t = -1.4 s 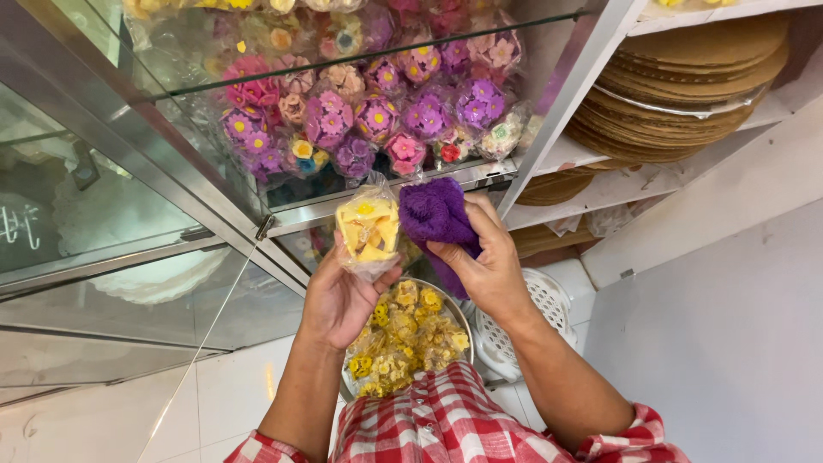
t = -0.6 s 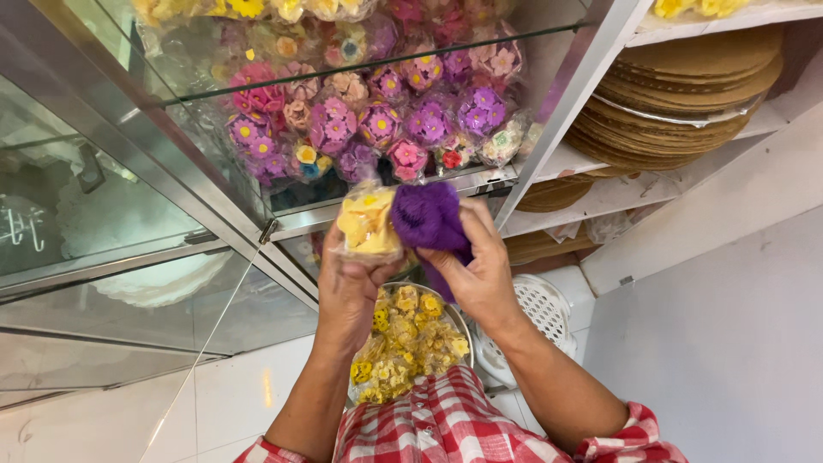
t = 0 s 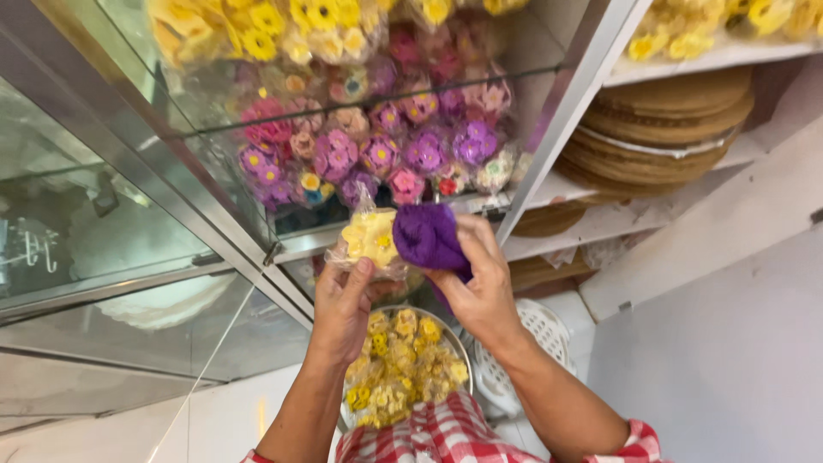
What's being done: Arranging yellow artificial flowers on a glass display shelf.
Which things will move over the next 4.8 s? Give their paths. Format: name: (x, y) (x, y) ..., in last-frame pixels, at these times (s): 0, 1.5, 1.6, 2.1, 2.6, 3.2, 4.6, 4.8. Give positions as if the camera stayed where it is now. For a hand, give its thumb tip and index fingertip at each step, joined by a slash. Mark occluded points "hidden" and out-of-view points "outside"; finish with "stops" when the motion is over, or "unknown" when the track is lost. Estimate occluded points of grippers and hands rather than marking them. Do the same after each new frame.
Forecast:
purple cloth: (428, 240) outside outside outside outside outside (512, 89) (509, 180)
wrapped pale yellow flower bundle: (370, 239) outside outside hidden hidden hidden hidden hidden
left hand: (365, 259)/(363, 235) outside outside outside outside outside outside (451, 112)/(461, 85)
right hand: (420, 261)/(428, 233) outside outside outside outside outside (508, 102)/(506, 54) (508, 200)/(504, 152)

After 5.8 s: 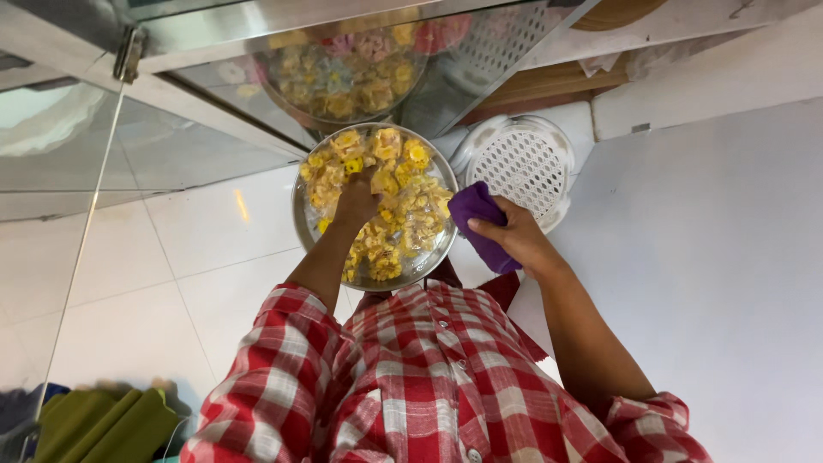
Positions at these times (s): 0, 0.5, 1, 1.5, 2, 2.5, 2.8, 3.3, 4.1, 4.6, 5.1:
purple cloth: (481, 221) (503, 227) (485, 214) (470, 154) (447, 122) (466, 79) (432, 139) (416, 149) (455, 107) (394, 188) (414, 151)
wrapped bright yellow flower bundle: hidden hidden hidden (409, 160) (395, 147) (398, 140) (368, 110) (353, 90) (382, 148) (383, 78) (354, 128)
left hand: (380, 195)/(375, 168) (392, 201)/(385, 185) (380, 203)/(362, 187) (386, 175)/(373, 141) (419, 169)/(377, 104) (423, 170)/(386, 99) (410, 165)/(364, 97) (403, 150)/(333, 47) (395, 149)/(355, 72) (391, 144)/(337, 47) (406, 140)/(338, 37)
right hand: (463, 227)/(469, 207) (486, 226)/(495, 209) (469, 217)/(477, 195) (450, 156)/(461, 124) (434, 152)/(449, 100) (455, 119)/(475, 56) (440, 166)/(438, 116) (428, 183)/(429, 118) (463, 146)/(481, 70) (426, 213)/(406, 159) (444, 185)/(439, 111)

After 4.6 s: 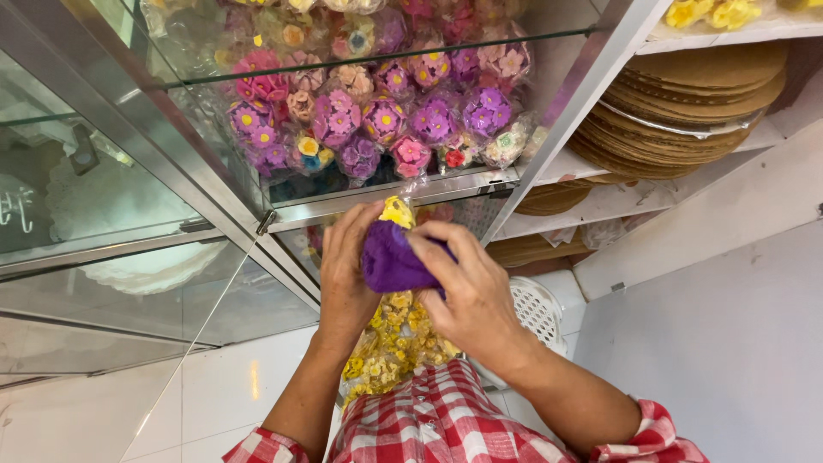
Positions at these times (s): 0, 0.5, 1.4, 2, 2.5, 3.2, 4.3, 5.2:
purple cloth: (399, 258) (407, 239) (479, 206) (466, 221) (517, 192) (501, 204) (474, 216) (526, 180)
wrapped bright yellow flower bundle: (395, 217) (381, 237) (436, 192) (449, 177) (446, 190) (430, 187) (433, 173) (457, 193)
left hand: (399, 251)/(376, 204) (406, 246)/(378, 199) (470, 214)/(453, 154) (462, 211)/(441, 151) (466, 217)/(432, 146) (425, 191)/(424, 163) (416, 186)/(415, 153) (436, 187)/(444, 158)
right hand: (415, 275)/(403, 242) (422, 258)/(415, 220) (474, 227)/(489, 189) (465, 242)/(480, 203) (499, 211)/(520, 171) (482, 224)/(501, 188) (463, 240)/(481, 207) (503, 199)/(532, 161)

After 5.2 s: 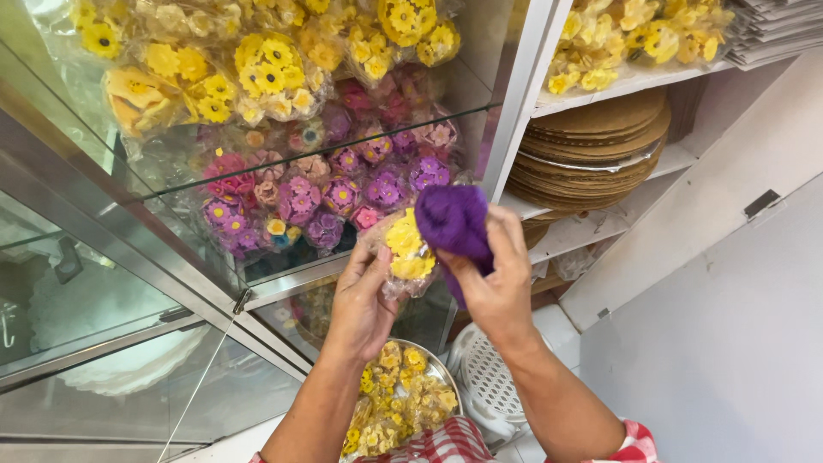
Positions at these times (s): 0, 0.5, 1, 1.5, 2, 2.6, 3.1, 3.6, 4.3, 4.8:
purple cloth: (454, 228) (431, 254) (417, 255) (429, 210) (363, 120) (238, 19) (224, 13) (264, 32) (416, 263) (447, 347)
wrapped bright yellow flower bundle: (406, 247) (388, 240) (389, 229) (386, 227) (289, 117) outside hidden hidden hidden hidden
left hand: (386, 244)/(392, 219) (365, 253)/(372, 232) (404, 256)/(375, 206) (403, 255)/(376, 200) (310, 148)/(257, 96) outside (141, 9)/outside (123, 8)/outside (344, 240)/(349, 223) (403, 392)/(410, 379)
right hand: (440, 246)/(455, 212) (420, 274)/(430, 242) (413, 276)/(418, 241) (419, 228)/(431, 199) (347, 137)/(354, 98) (187, 4)/outside (175, 1)/outside (232, 22)/(241, 10) (416, 275)/(407, 243) (434, 351)/(435, 338)

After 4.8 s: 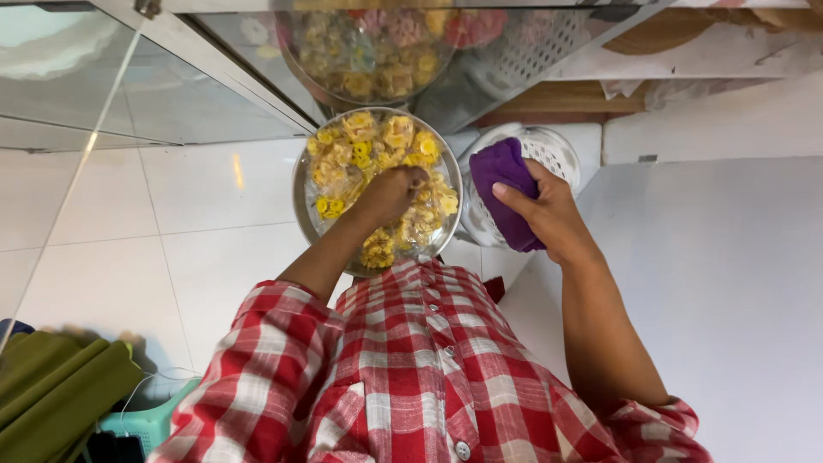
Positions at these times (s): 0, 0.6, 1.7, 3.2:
purple cloth: (507, 189) (530, 218) (497, 208) (621, 113)
wrapped cream and yellow flower cluster: hidden hidden (385, 201) (498, 92)
left hand: (414, 194)/(425, 182) (423, 228)/(418, 195) (388, 214)/(381, 201) (496, 173)/(459, 85)
right hand: (488, 190)/(494, 168) (516, 214)/(525, 200) (482, 207)/(490, 186) (583, 159)/(667, 90)

